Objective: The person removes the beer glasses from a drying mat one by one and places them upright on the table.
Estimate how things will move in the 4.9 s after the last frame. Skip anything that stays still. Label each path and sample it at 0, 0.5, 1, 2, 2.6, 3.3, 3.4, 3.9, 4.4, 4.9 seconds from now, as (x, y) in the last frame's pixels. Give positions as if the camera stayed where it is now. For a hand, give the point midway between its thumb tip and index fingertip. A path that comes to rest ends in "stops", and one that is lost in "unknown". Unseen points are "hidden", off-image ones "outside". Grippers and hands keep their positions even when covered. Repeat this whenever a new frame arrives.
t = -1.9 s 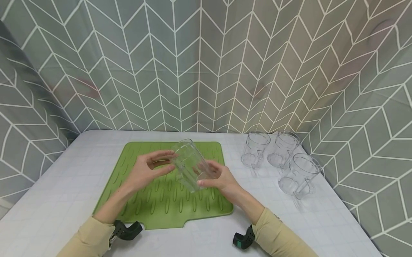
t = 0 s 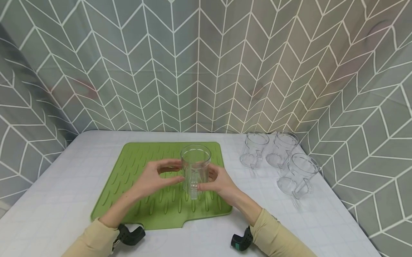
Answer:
clear beer mug: (195, 170) (196, 170) (196, 171) (197, 171) (198, 171) (206, 171) (209, 171) (224, 172) (238, 174) (247, 176)
left hand: (180, 172) (179, 171) (162, 159) (111, 155) stops
right hand: (193, 176) (193, 176) (193, 177) (194, 177) (195, 178) (203, 176) (205, 177) (221, 179) (236, 181) (245, 181)

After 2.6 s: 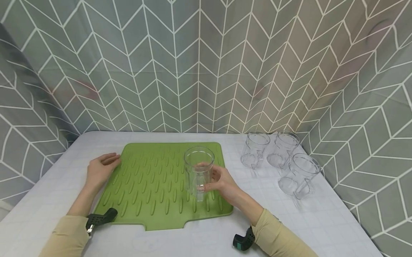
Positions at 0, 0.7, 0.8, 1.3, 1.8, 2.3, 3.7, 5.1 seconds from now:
clear beer mug: (199, 171) (207, 171) (210, 171) (225, 173) (239, 175) (248, 177) (260, 179) (266, 177)
right hand: (196, 178) (203, 177) (206, 177) (222, 179) (237, 181) (246, 181) (258, 185) (264, 182)

